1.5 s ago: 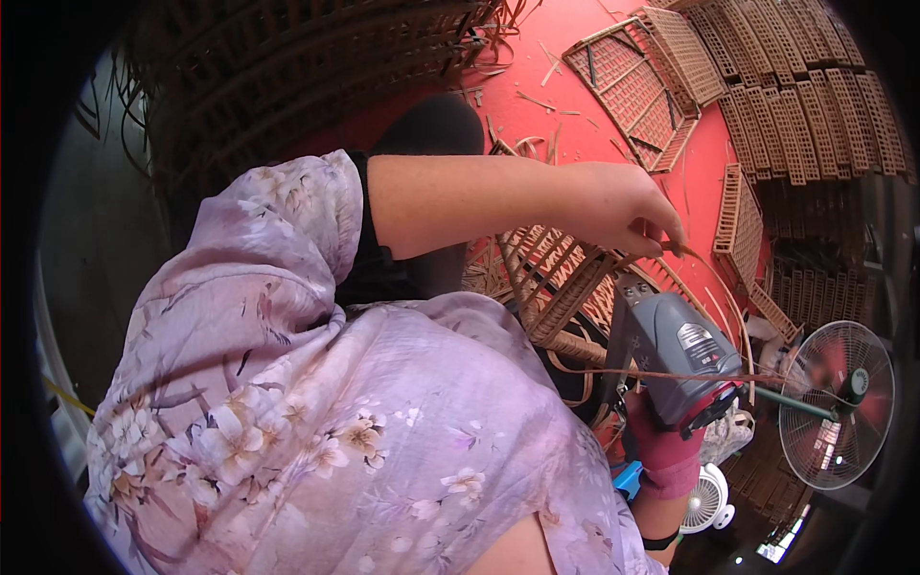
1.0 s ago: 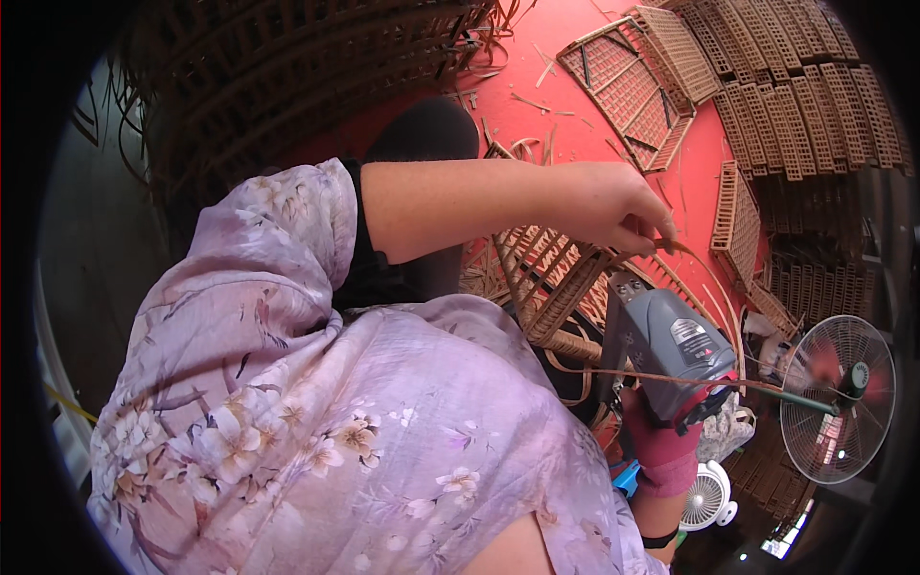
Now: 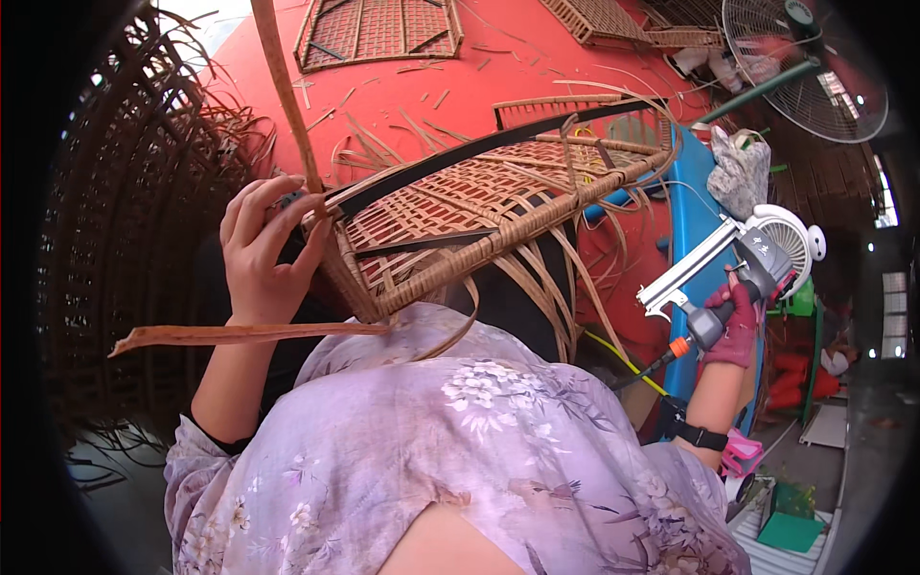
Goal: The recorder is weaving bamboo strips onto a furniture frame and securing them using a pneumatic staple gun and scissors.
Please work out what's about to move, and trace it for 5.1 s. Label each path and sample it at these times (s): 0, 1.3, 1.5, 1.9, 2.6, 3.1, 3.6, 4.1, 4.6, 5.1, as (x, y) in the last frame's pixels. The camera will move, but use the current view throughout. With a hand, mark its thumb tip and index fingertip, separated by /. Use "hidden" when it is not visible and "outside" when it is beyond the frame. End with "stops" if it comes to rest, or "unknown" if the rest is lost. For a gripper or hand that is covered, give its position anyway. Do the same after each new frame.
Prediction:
grey pneumatic staple gun: (726, 273) (705, 278) stops
woven bamboo furniture frame: (482, 208) (460, 200) (460, 190) (448, 196) (445, 194) (439, 194) (405, 203) (384, 233) (380, 237) (388, 225)
shorter bamboo strip: (285, 86) (275, 154) (275, 162) (288, 165) (318, 157) (380, 249) (365, 253) (307, 209) (371, 184) (341, 189)
left hand: (314, 220)/(316, 200) (338, 235)/(330, 207) (341, 233)/(334, 208) (349, 231)/(341, 209) (340, 187)/(343, 186) (351, 198)/(338, 166) (346, 190)/(352, 175) (347, 184)/(357, 173) (339, 198)/(339, 185) (372, 249)/(354, 206)
right hand: (733, 279)/(727, 266) (530, 250)/(519, 224) (409, 260)/(388, 222) (371, 239)/(364, 232) (371, 248)/(383, 258) (370, 246)/(381, 268) (371, 248)/(407, 287) (322, 127)/(296, 161) (351, 105)/(315, 102) (367, 137)/(362, 191)

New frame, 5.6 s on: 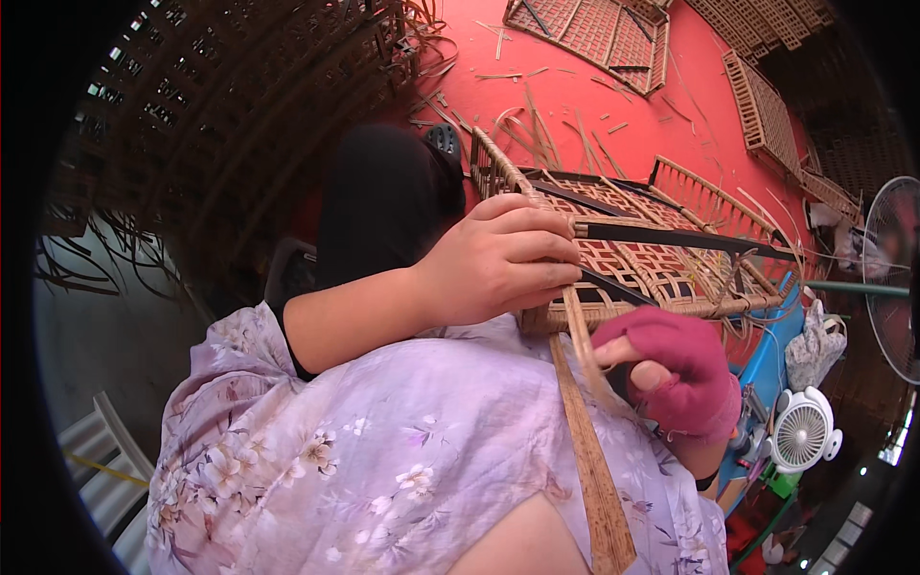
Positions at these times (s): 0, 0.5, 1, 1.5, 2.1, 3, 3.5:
woven bamboo furniture frame: (640, 252) (632, 252) (607, 236) (603, 239) (579, 243) (568, 257) (561, 258)
shorter bamboo strip: (582, 342) (577, 347) (579, 296) (594, 314) (684, 193) (650, 201) (628, 172)
left hand: (554, 291)/(575, 278) (548, 303)/(569, 291) (556, 204)/(572, 202) (570, 209)/(578, 207) (588, 166)/(592, 207) (587, 178)/(602, 148) (608, 190)/(609, 204)
right hand: (623, 362)/(612, 351) (585, 246)/(587, 210) (595, 275)/(589, 233) (589, 297)/(580, 260) (689, 197)/(641, 264) (654, 193)/(656, 278) (645, 156)/(664, 240)

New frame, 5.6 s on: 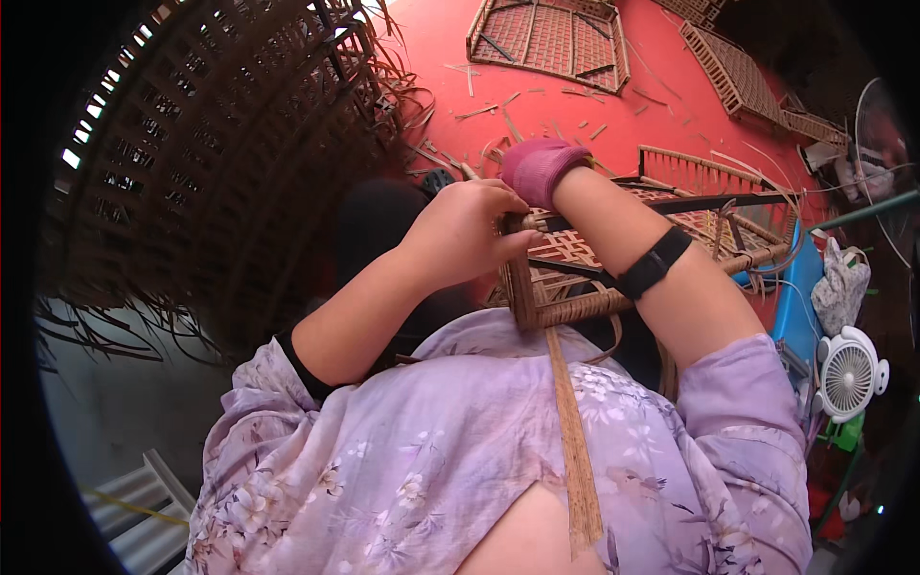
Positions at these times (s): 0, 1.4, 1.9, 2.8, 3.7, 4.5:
woven bamboo furniture frame: (640, 237) (655, 248) (653, 252) (626, 249) (643, 244) (649, 237)
shorter bamboo strip: (517, 223) (525, 247) (530, 247) (516, 170) (512, 195) (526, 226)
left hand: (530, 241)/(521, 212) (530, 236)/(528, 211) (520, 195)/(525, 180) (518, 203)/(515, 189) (527, 239)/(520, 208) (533, 240)/(529, 212)
right hand: (506, 194)/(516, 187) (527, 261)/(530, 265) (532, 254)/(532, 269) (517, 183)/(530, 181) (520, 188)/(529, 171) (542, 231)/(532, 248)

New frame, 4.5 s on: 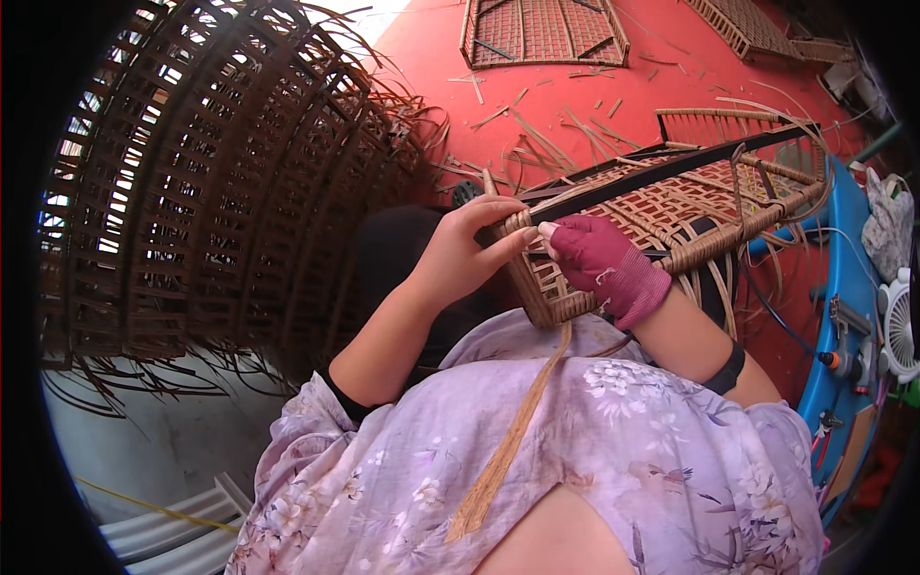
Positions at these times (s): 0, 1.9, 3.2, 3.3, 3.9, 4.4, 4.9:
grey pneumatic staple gun: (854, 342) (850, 347) (776, 227) (720, 233) (675, 241) (648, 255) (860, 282)
woven bamboo furniture frame: (654, 208) (662, 227) (600, 229) (596, 234) (588, 234) (626, 212) (661, 217)
shorter bamboo strip: (523, 224) (517, 184) hidden hidden hidden hidden hidden
left hand: (531, 237)/(525, 210) (522, 191)/(498, 218) (557, 191)/(536, 217) (558, 189)/(538, 216) (556, 187)/(543, 215) (550, 191)/(530, 215) (520, 190)/(503, 221)
right hand: (540, 226)/(536, 244) (832, 409)/(836, 388) (777, 306)/(782, 270) (726, 314)/(727, 267) (689, 316)/(673, 273) (663, 322)/(659, 286) (865, 289)/(858, 274)

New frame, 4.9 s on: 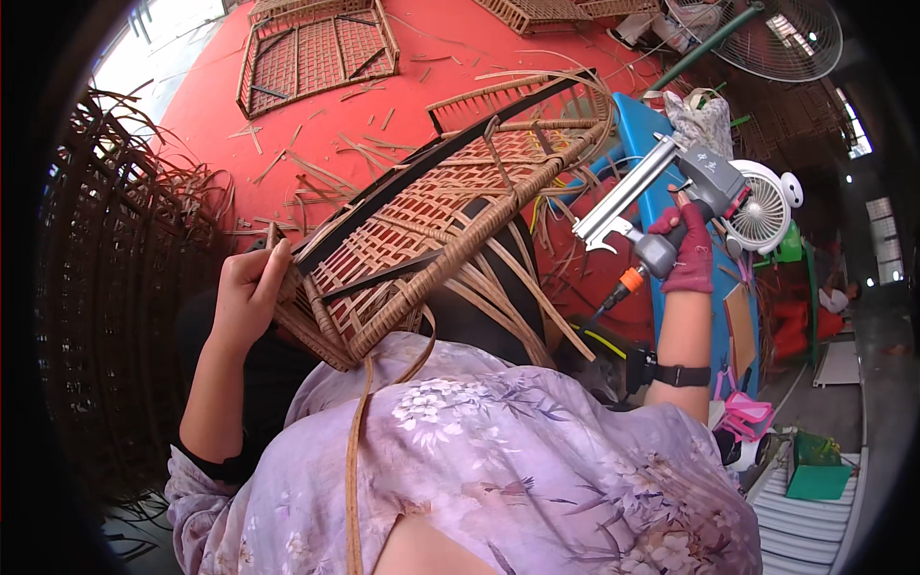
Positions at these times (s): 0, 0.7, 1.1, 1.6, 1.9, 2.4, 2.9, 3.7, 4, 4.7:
grey pneumatic staple gun: (673, 194) (689, 231) stops
woven bamboo furniture frame: (431, 216) (436, 224) (436, 229) (436, 228) (436, 229) (372, 246) (372, 246) (361, 257) (360, 256) (371, 247)
red-handled scissors: hidden (693, 332) (698, 335) (719, 324) (725, 326) (549, 155) (391, 220) (400, 235) (381, 235) (546, 142)
shorter bamboo strip: hidden hidden hidden hidden hidden hidden (277, 272) (296, 274) (295, 274) hidden
left hand: (284, 245)/(281, 279) (269, 247)/(279, 274) (273, 244)/(281, 274) (278, 246)/(285, 275) (278, 245)/(287, 267) (362, 316)/(331, 240) (392, 337)/(378, 337) (256, 241)/(277, 221) (257, 244)/(280, 222) (259, 274)/(262, 247)
right hand: (681, 198)/(669, 188) (715, 268)/(712, 287) (694, 328)/(695, 334) (727, 314)/(731, 325) (732, 312)/(742, 315) (628, 225)/(599, 196) (389, 363)/(330, 299) (447, 242)/(424, 192) (430, 236)/(399, 191) (557, 176)/(569, 137)

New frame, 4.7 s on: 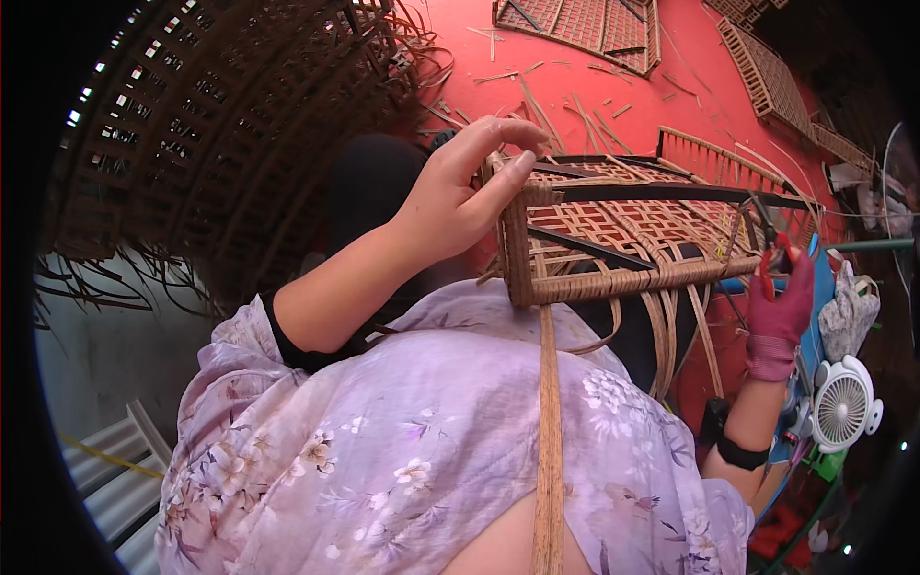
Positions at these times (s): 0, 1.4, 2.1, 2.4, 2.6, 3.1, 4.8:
woven bamboo furniture frame: (647, 230) (640, 222) (642, 212) (636, 219) (634, 220) (635, 219) (628, 224)
long bamboo strip: (549, 431) (563, 328) (509, 217) (426, 116) (482, 111) (546, 84) (509, 184)
left hand: (528, 166)/(542, 146) (526, 294)/(541, 280) (517, 300)/(528, 290) (515, 296)/(524, 289) (520, 264)/(530, 261) (536, 155)/(542, 141) (546, 159)/(534, 127)
right hand: (760, 276)/(788, 254) (735, 273)/(742, 250) (675, 294)/(676, 248) (552, 284)/(539, 246) (554, 284)/(542, 250) (560, 289)/(548, 255) (557, 227)/(555, 197)

